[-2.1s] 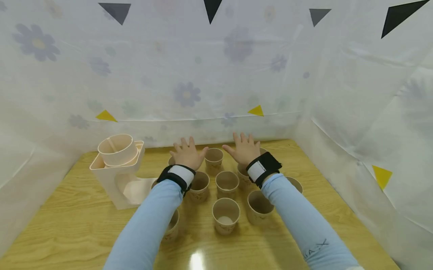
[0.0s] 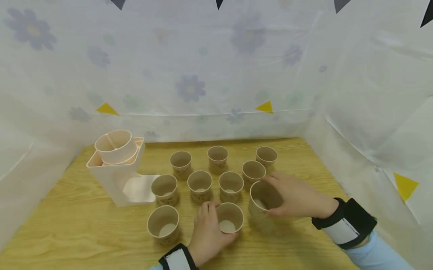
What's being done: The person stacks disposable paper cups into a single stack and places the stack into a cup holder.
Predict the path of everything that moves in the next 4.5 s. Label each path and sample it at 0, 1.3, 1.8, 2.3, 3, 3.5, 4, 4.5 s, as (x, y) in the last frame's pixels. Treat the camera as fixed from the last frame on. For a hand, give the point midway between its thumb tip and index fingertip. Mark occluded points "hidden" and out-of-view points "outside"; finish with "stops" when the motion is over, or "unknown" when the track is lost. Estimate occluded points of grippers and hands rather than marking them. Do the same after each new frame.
brown paper cup: hidden (296, 195) (291, 195) (288, 190) (234, 208) (231, 214) stops

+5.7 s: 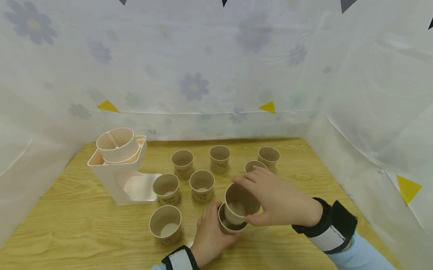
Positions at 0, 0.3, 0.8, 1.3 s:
brown paper cup: (241, 203) (237, 208) (233, 216) (233, 216)
right hand: (240, 199) (236, 205) (233, 212) (244, 177)

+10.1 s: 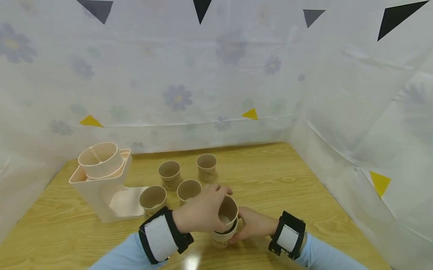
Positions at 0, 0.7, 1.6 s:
brown paper cup: (189, 192) hidden (194, 184)
left hand: (231, 210) (213, 190) (198, 177)

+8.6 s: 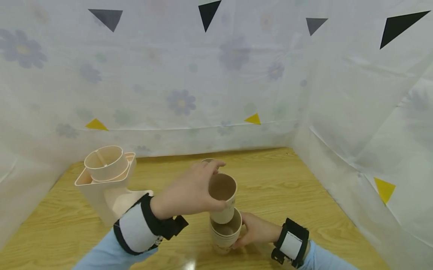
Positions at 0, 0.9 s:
brown paper cup: (222, 196) (231, 216)
left hand: (227, 182) (237, 210)

